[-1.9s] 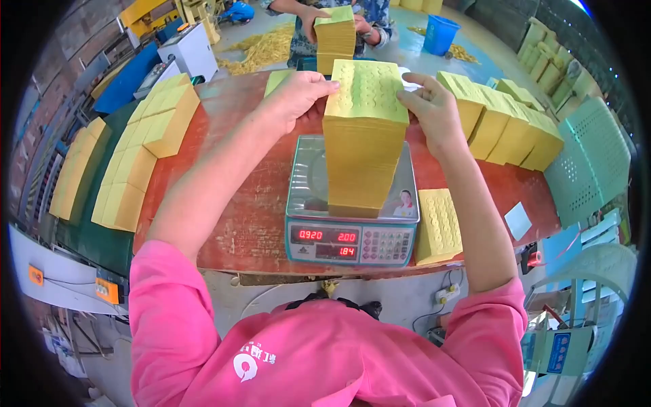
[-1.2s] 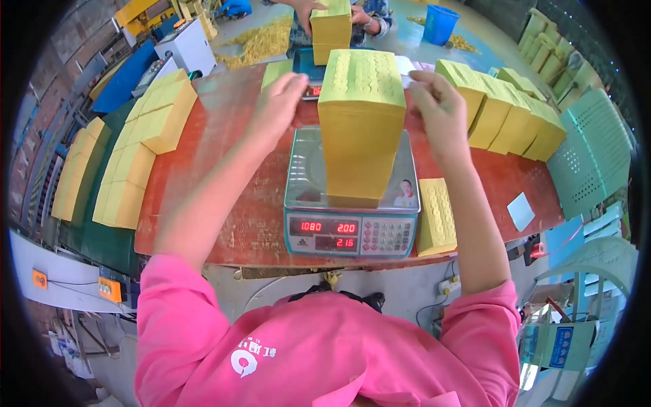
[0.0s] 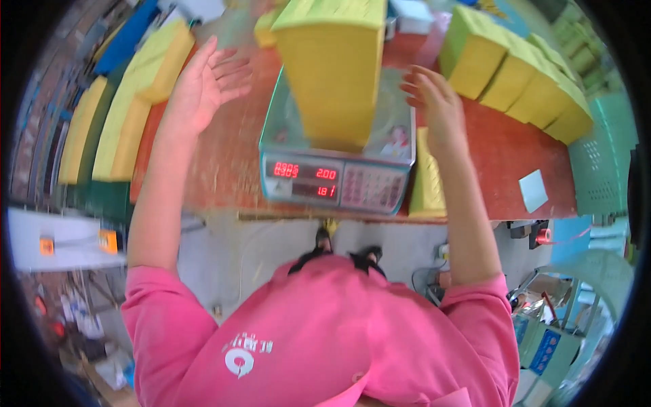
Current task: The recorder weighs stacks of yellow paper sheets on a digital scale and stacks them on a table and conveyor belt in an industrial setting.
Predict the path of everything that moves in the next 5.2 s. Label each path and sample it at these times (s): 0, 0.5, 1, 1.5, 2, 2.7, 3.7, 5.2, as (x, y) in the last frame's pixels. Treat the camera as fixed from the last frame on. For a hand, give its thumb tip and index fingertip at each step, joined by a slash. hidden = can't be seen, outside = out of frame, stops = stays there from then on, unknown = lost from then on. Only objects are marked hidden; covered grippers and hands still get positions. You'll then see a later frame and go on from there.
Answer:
tall yellow paper stack: (334, 71) (336, 86) (351, 116) (557, 131) (582, 153) stops
yellow paper stack: (158, 76) (158, 76) (158, 76) (158, 76) (158, 76) (158, 76) (158, 76) (204, 169)
yellow paper stack: (173, 43) (173, 43) (173, 43) (173, 43) (173, 43) (173, 43) (173, 43) (230, 110)
left hand: (214, 40)/(239, 51) (307, 33)/(319, 51) (295, 38)/(313, 50) (565, 122)/(553, 123) (592, 150)/(577, 146) (589, 147)/(575, 134) (135, 170)/(144, 170) (204, 184)/(192, 149)
right hand: (420, 77)/(411, 70) (404, 152)/(406, 137) (398, 180)/(379, 177) (560, 157)/(549, 151) (575, 184)/(574, 184) (566, 187)/(567, 187) (187, 125)/(189, 121) (227, 88)/(246, 78)

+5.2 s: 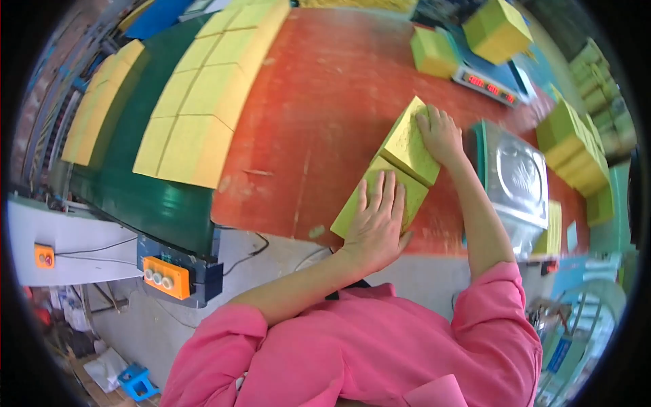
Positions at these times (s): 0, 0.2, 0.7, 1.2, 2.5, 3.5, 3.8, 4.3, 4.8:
yellow paper stack: (378, 203) (401, 236) (395, 243) (540, 205) (535, 169) stops
yellow paper stack: (412, 140) (446, 174) (453, 181) (453, 181) (399, 178) (400, 262) (581, 192) (572, 156) (567, 157)
left hand: (410, 230)/(398, 184) (424, 267)/(423, 222) (401, 275)/(411, 237) (508, 209)/(516, 195) (373, 211)/(346, 181) (369, 278)/(379, 254) (577, 182)/(563, 151) (581, 129)/(566, 133) (571, 125)/(554, 129)
right hand: (418, 116)/(430, 110) (456, 163)/(471, 147) (402, 267)/(382, 260) (547, 280)/(565, 233) (423, 173)/(416, 159) (446, 266)/(438, 241) (578, 212)/(564, 198) (566, 165)/(557, 159) (562, 169)/(553, 162)

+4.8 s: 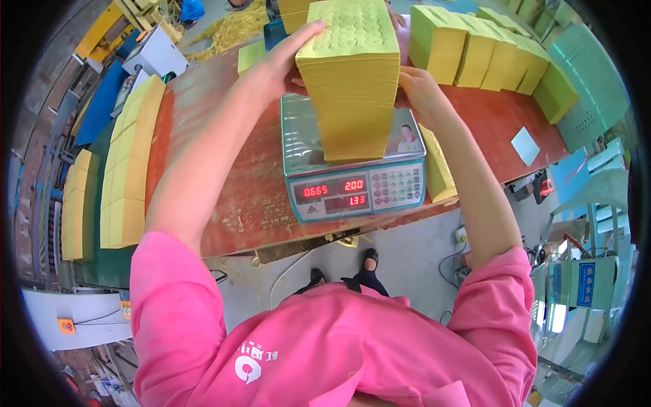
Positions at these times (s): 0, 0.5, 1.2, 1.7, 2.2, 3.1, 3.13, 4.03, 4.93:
yellow paper stack: (354, 137) (356, 116) (362, 101) stops
yellow paper stack: (349, 56) (344, 48) hidden hidden (351, 36) stops
thin sheaf of yellow paper: hidden hidden hidden hidden hidden hidden hidden (496, 102) (474, 145)
left hand: (320, 23)/(335, 42) (317, 60)/(336, 60) (223, 203)/(238, 194) (237, 184)/(250, 179) (292, 62)/(292, 46) (344, 21)/(343, 13) (344, 20)/(343, 13) (378, 131)/(373, 81) (325, 153)/(282, 132)
right hand: (391, 72)/(379, 74) (388, 50)/(368, 52) (485, 144)/(465, 138) (460, 192)/(447, 184) (443, 199)/(432, 193) (422, 197)/(411, 191) (421, 194)/(411, 189) (507, 121)/(502, 108) (492, 144)/(488, 137)

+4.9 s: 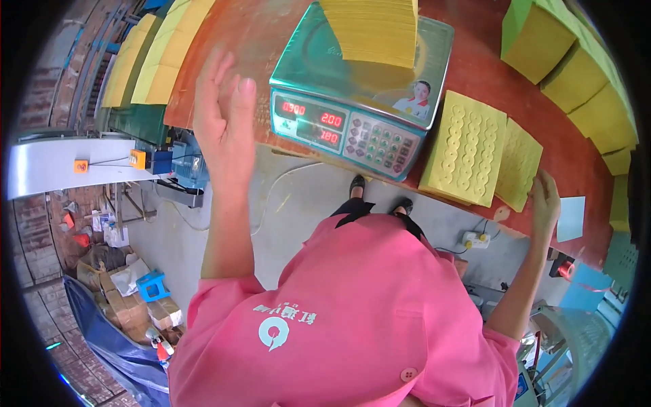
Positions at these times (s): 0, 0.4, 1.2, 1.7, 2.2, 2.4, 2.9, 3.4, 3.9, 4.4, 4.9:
yellow paper stack: (376, 36) (376, 36) (369, 107) (446, 85) (602, 200) (602, 201) (612, 213) (615, 199) stops
yellow paper stack: outside outside (328, 36) outside (619, 158) (621, 165) (631, 193) (632, 202) stops
left hand: (246, 80)/(221, 50) outside (286, 2)/(313, 17) outside (626, 159)/(616, 159) (631, 176)/(620, 174) unknown
right hand: (538, 181)/(539, 170) (522, 99)/(516, 83) (381, 147)/(386, 134) (455, 136)/(443, 111) (609, 211)/(603, 195) (609, 211)/(603, 199) (597, 215)/(602, 223) (605, 226)/(610, 226) (520, 106)/(511, 82) (174, 118)/(170, 109) (159, 52)/(162, 42)

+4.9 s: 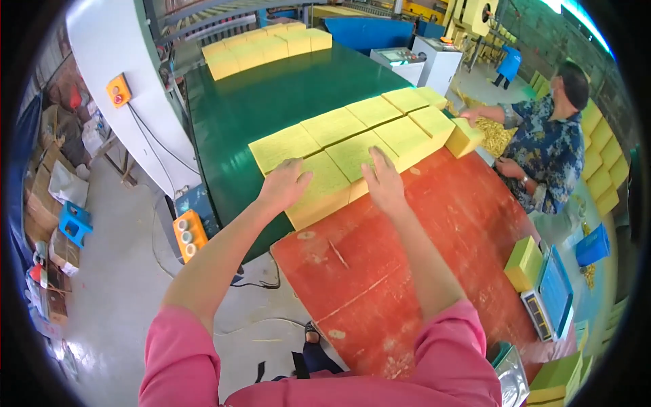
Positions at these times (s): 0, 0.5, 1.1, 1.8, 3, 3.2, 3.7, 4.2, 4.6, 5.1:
yellow paper stack: (317, 190) (307, 196) (349, 288) (403, 357) (517, 386) (514, 396) stops
yellow paper stack: (361, 161) (358, 174) (414, 272) (464, 348) (464, 348) (464, 348) (436, 353) (402, 365) (363, 379) outside
left hand: (308, 176)/(298, 163) (314, 186)/(300, 179) (365, 285)/(359, 266) (413, 360)/(425, 321) (507, 395)/(509, 387) (480, 393)/(486, 376) (410, 355)/(456, 338) (345, 371)/(338, 347) (332, 379)/(346, 366) outside/(397, 401)
right hand: (365, 165)/(374, 149) (350, 143)/(360, 148) (416, 236)/(420, 245) (379, 399)/(369, 388) outside/(536, 403) outside/(526, 405) outside (412, 379)/(428, 363) (369, 400)/(395, 387) outside

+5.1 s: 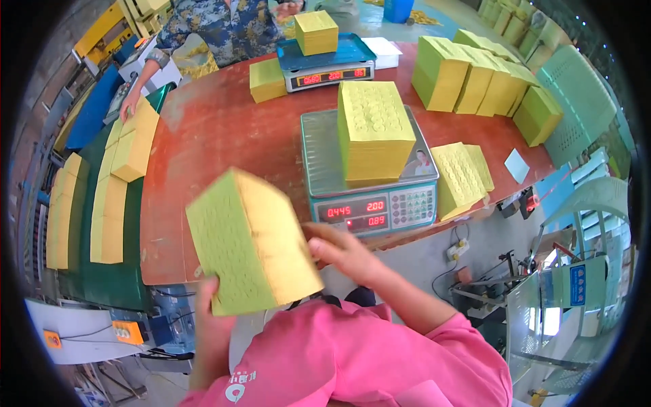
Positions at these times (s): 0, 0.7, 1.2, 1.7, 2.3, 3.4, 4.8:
yellow paper stack: (374, 130) (374, 130) (374, 130) (365, 154) (375, 123) stops
yellow paper stack: (252, 242) (370, 80) (371, 84) (362, 82) (365, 70) stops
left hand: (212, 276)/(229, 257) (352, 57)/(352, 73) (350, 66)/(346, 82) (333, 97)/(337, 96) (315, 97)/(324, 98) (294, 190)/(313, 188) (471, 185)/(472, 181)
right hand: (310, 240)/(307, 224) (404, 87)/(390, 93) (403, 97)/(389, 101) (403, 89)/(384, 88) (421, 93)/(395, 95) (471, 222)/(453, 220) (508, 218)/(500, 217)

